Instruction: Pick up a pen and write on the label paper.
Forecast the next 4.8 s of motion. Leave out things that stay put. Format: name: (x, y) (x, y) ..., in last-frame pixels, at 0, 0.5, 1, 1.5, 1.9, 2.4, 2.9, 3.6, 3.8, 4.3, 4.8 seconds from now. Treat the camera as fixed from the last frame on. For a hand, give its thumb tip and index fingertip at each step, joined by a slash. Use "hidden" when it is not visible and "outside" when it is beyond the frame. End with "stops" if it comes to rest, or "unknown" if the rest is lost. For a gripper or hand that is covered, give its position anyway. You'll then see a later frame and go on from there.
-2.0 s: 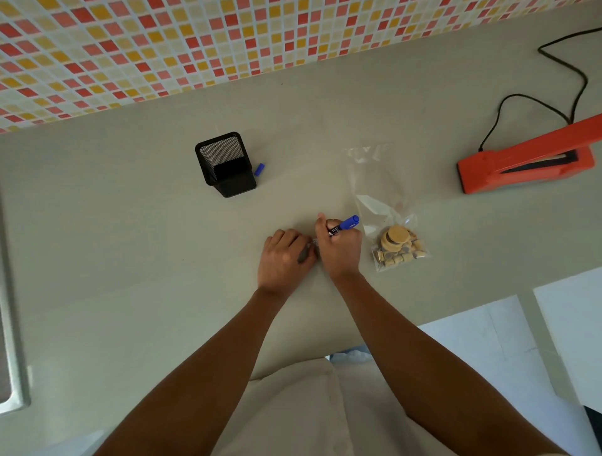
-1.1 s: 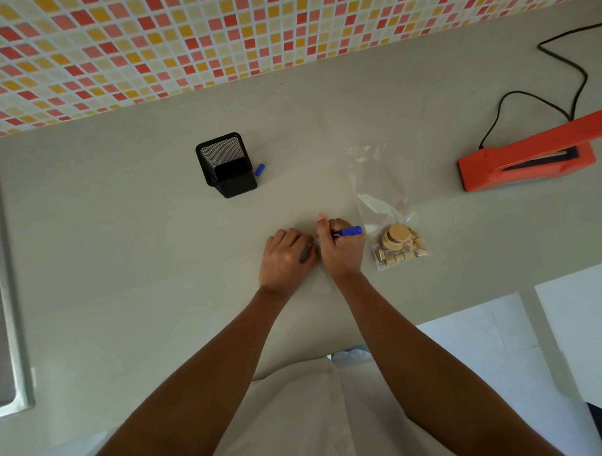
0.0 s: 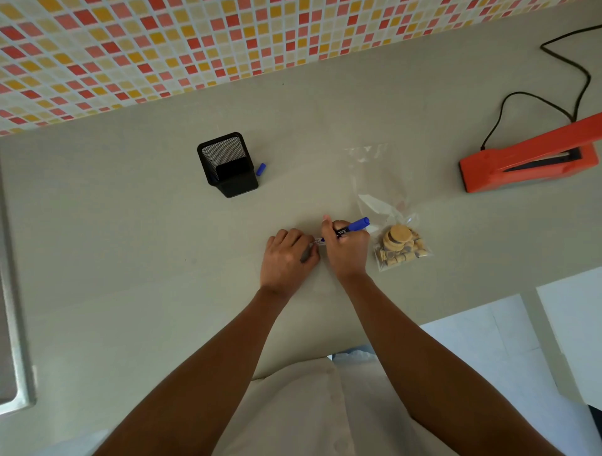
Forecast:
small white label paper: (319, 242) (319, 242) (319, 242) (320, 242) hidden hidden hidden (318, 242) (321, 241) (321, 241) (448, 33)
left hand: (311, 245)/(308, 243) (310, 244)/(308, 243) (311, 244)/(308, 243) (310, 243)/(308, 244) (314, 245)/(307, 245) (311, 244)/(306, 244) (312, 244)/(307, 244) (311, 244)/(307, 244) (310, 243)/(308, 244) (312, 244)/(308, 233) (272, 194)/(258, 161)
right hand: (328, 218)/(334, 245) (328, 217)/(334, 243) (330, 217)/(334, 243) (331, 217)/(334, 242) (324, 218)/(325, 242) (325, 219)/(328, 244) (326, 218)/(329, 243) (329, 219)/(332, 242) (337, 216)/(336, 243) (339, 215)/(329, 232) (330, 217)/(324, 236)

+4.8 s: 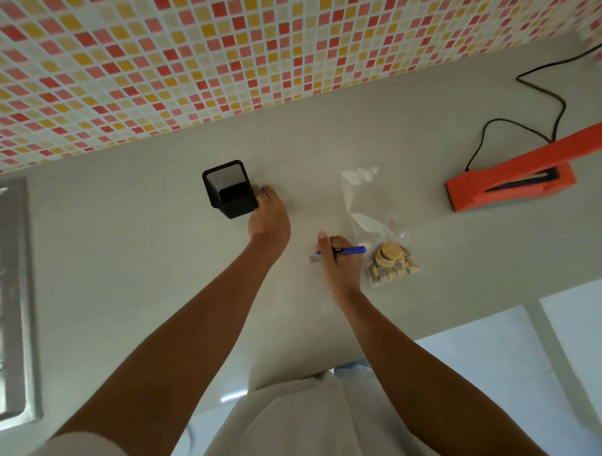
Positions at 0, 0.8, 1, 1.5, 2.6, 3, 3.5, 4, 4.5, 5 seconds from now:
blue marker pen: (341, 251) (347, 241) (355, 233) (362, 211) (339, 196) (326, 190) (212, 176) (217, 192) (214, 156) (204, 130)
small blue pen cap: (271, 194) (287, 197) (293, 201) (309, 222) hidden hidden (173, 174) (195, 184) (193, 141) (181, 114)
black mesh pen holder: (230, 189) (230, 189) (230, 189) (230, 189) (230, 189) (230, 189) (230, 189) (230, 189) (221, 161) (210, 133)
left hand: (271, 214)/(258, 184) (283, 202)/(279, 198) (290, 204)/(288, 202) (307, 227)/(311, 222) (300, 215)/(307, 212) (290, 206)/(296, 209) (176, 169)/(184, 171) (194, 182)/(198, 184) (191, 160)/(200, 164) (188, 130)/(192, 135)
right hand: (323, 235)/(318, 253) (331, 222)/(320, 243) (338, 214)/(325, 234) (348, 188)/(327, 208) (323, 180)/(309, 210) (309, 175)/(300, 203) (267, 189)/(270, 179) (262, 205)/(259, 196) (249, 187)/(232, 161) (232, 150)/(221, 125)

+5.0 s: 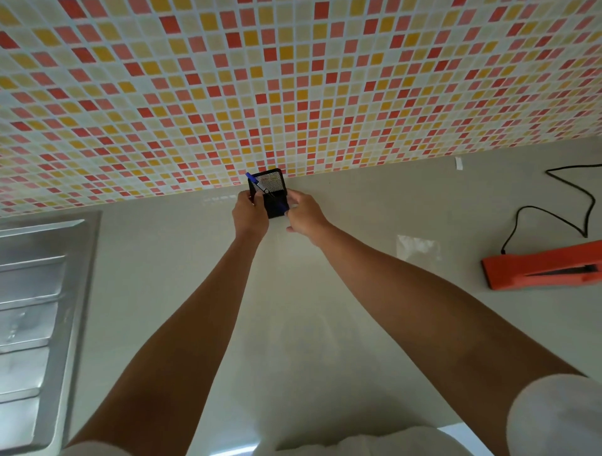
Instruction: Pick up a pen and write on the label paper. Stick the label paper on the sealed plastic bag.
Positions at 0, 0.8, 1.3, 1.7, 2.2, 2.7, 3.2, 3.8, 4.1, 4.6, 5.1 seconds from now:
small white label paper: (459, 164) (459, 164) (459, 164) (460, 161) (443, 176) (442, 274) (483, 285) (487, 257) (494, 260) (506, 252) (539, 256)
clear plastic bag of biscuits: (419, 252) (419, 252) (434, 296) (425, 288) (418, 290) (436, 307) (498, 322) (509, 308) (511, 306) (515, 308) (546, 314)
left hand: (257, 192)/(256, 195) (411, 242)/(390, 237) (409, 257)/(407, 256) (391, 252)/(394, 253) (378, 259)/(377, 257) (404, 264)/(407, 268) (469, 282)/(483, 285) (480, 254)/(490, 257) (482, 260)/(498, 256) (483, 260)/(501, 250) (529, 261)/(536, 246)
right hand: (291, 212)/(283, 189) (447, 215)/(445, 209) (461, 176)/(470, 169) (466, 166)/(473, 160) (445, 184)/(443, 181) (454, 286)/(442, 267) (493, 292)/(490, 271) (502, 260)/(502, 253) (510, 258)/(507, 251) (532, 257)/(537, 241) (563, 261)/(563, 253)

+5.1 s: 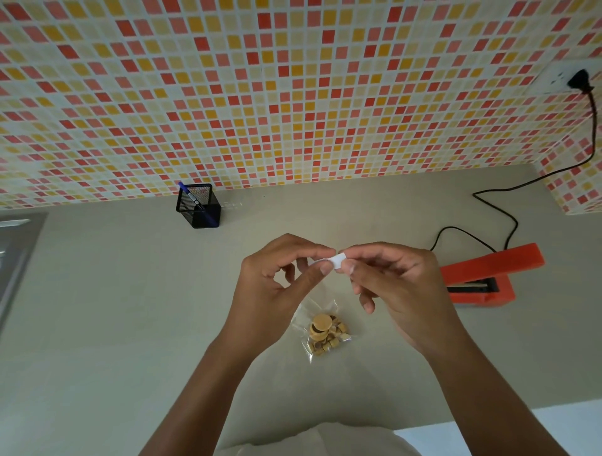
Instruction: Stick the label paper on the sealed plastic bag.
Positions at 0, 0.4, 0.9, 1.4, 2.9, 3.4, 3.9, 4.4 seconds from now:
clear plastic bag of biscuits: (317, 311) (318, 312) (318, 313) (318, 312) (328, 297) stops
left hand: (325, 264)/(332, 251) (323, 265)/(335, 254) (329, 270)/(335, 257) (329, 269)/(339, 260) (333, 269)/(334, 257) (337, 271)/(338, 261) (330, 265)/(335, 256) (329, 259)/(336, 254)

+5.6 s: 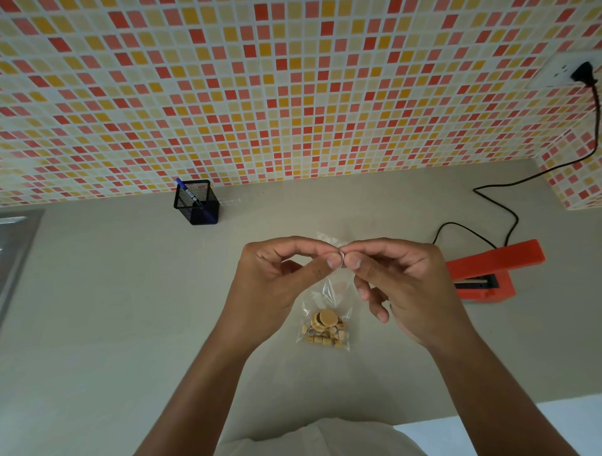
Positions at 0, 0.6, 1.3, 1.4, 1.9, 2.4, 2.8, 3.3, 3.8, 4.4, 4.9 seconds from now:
small white label paper: (341, 256) (343, 257) (342, 253) (343, 255) (343, 256) (349, 241) (354, 240) (359, 240) (361, 245) (367, 236) (354, 232)
left hand: (333, 257)/(340, 251) (336, 257)/(342, 253) (334, 252)/(339, 248) (334, 253)/(339, 248) (336, 253)/(342, 249) (336, 255)/(345, 252) (339, 256)/(346, 253) (342, 255)/(350, 251) (346, 258)/(356, 253) (349, 255)/(360, 248) (343, 249)/(352, 240)
right hand: (351, 260)/(340, 251) (354, 260)/(342, 251) (348, 261)/(340, 257) (349, 264)/(342, 257) (347, 263)/(343, 260) (351, 256)/(344, 258) (354, 257)/(348, 259) (355, 257)/(351, 258) (362, 260)/(358, 261) (366, 256)/(364, 253) (360, 256)/(355, 246)

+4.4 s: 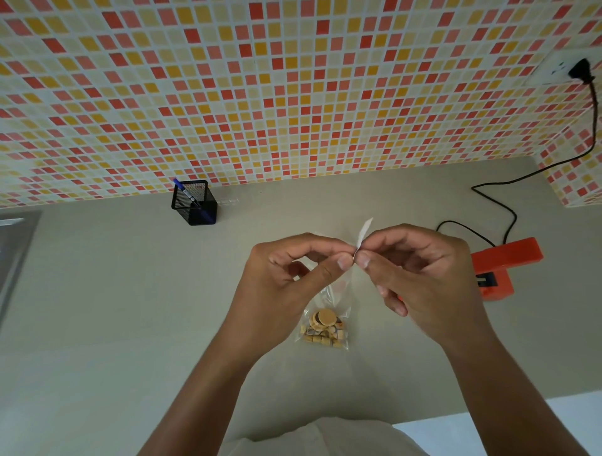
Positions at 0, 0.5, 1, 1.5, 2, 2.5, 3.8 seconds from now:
small white label paper: (362, 236) (349, 232) (350, 234) (350, 237) (350, 236) (349, 236) (342, 237)
left hand: (345, 255)/(355, 248) (338, 248)/(347, 240) (339, 248)/(349, 242) (342, 251)/(351, 245) (339, 250)/(347, 245) (339, 250)/(347, 246) (299, 246)/(313, 251)
right hand: (362, 255)/(360, 253) (356, 256)/(351, 245) (359, 252)/(347, 244) (359, 254)/(349, 246) (357, 256)/(349, 245) (358, 251)/(348, 245) (357, 246)/(357, 247)

